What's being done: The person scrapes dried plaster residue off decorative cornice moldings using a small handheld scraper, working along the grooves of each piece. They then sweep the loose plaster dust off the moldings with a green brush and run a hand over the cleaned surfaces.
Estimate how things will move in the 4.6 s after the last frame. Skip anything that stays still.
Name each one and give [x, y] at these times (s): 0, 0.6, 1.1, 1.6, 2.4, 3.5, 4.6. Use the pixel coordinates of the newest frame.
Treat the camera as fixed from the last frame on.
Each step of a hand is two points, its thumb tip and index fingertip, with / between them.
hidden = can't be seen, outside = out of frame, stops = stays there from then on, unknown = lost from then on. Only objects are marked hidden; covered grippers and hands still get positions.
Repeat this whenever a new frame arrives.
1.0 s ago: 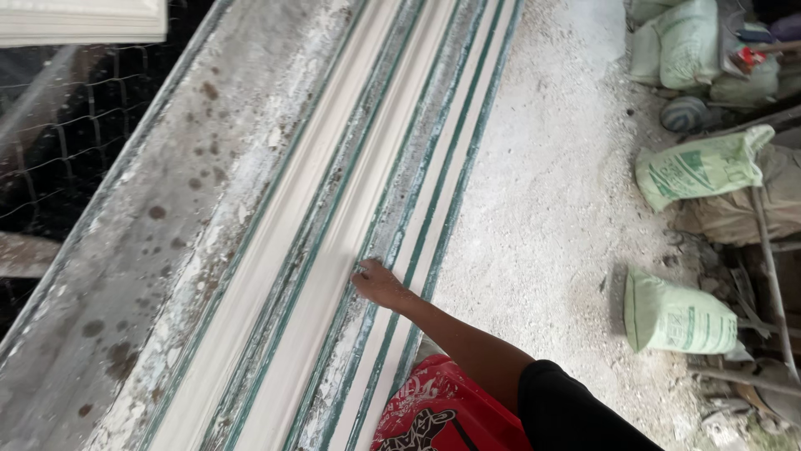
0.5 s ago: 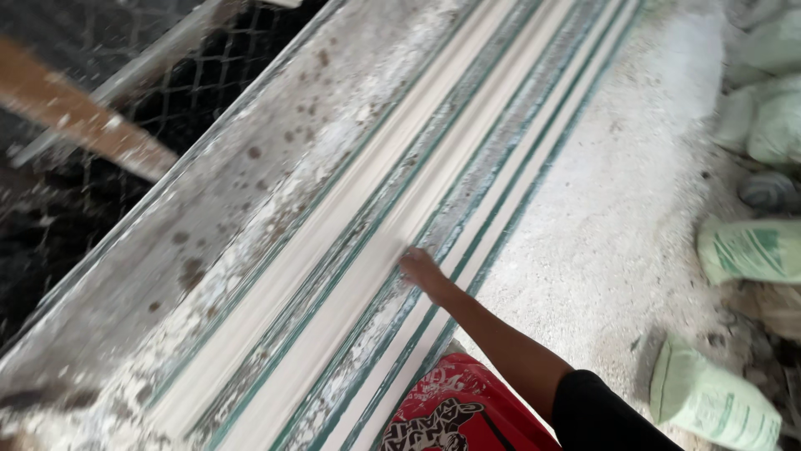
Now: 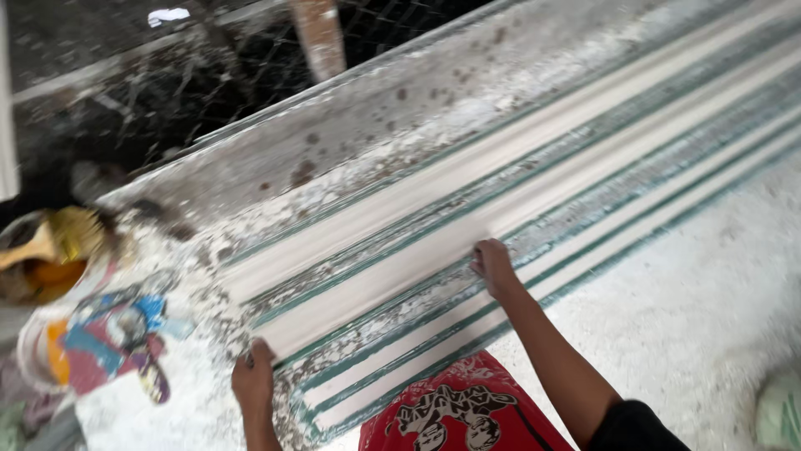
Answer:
long white plaster cornice molding: [501, 220] [473, 232] [464, 238] [466, 236] [470, 233] [528, 195] [543, 190]
left hand: [261, 341]/[266, 358] [276, 335]/[278, 351] [267, 341]/[271, 354] [260, 341]/[268, 353] [245, 351]/[226, 357] [449, 264]/[432, 234] [425, 274]/[418, 246]
right hand: [475, 241]/[483, 247] [497, 230]/[492, 233] [498, 231]/[492, 234] [498, 230]/[488, 234] [489, 229]/[490, 233] [466, 231]/[465, 242] [678, 116]/[670, 116]

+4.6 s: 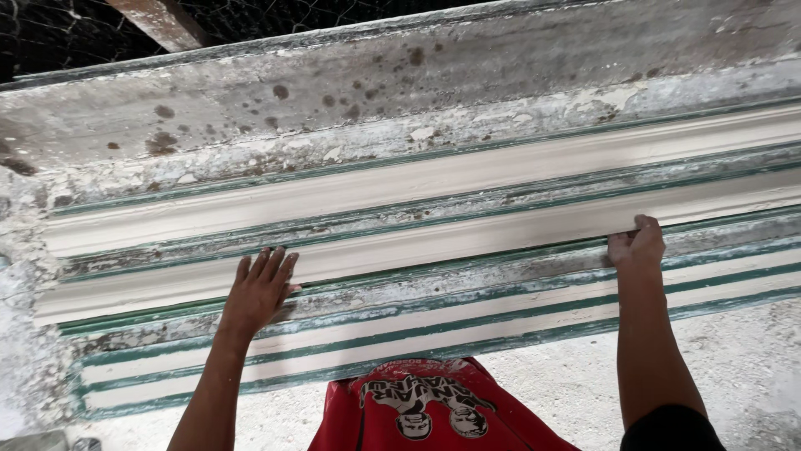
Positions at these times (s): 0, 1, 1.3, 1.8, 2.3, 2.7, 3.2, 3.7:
left hand: [292, 284]/[293, 254] [276, 271]/[295, 252] [274, 274]/[293, 258] [275, 287]/[289, 273] [276, 286]/[288, 274] [288, 263]/[288, 256] [296, 253]/[295, 242] [304, 246]/[305, 232]
right hand: [642, 211]/[635, 207] [692, 190]/[693, 194] [691, 190]/[703, 198] [698, 205]/[713, 214] [689, 203]/[709, 210] [664, 180]/[695, 182] [642, 178]/[679, 176] [608, 171]/[634, 153]

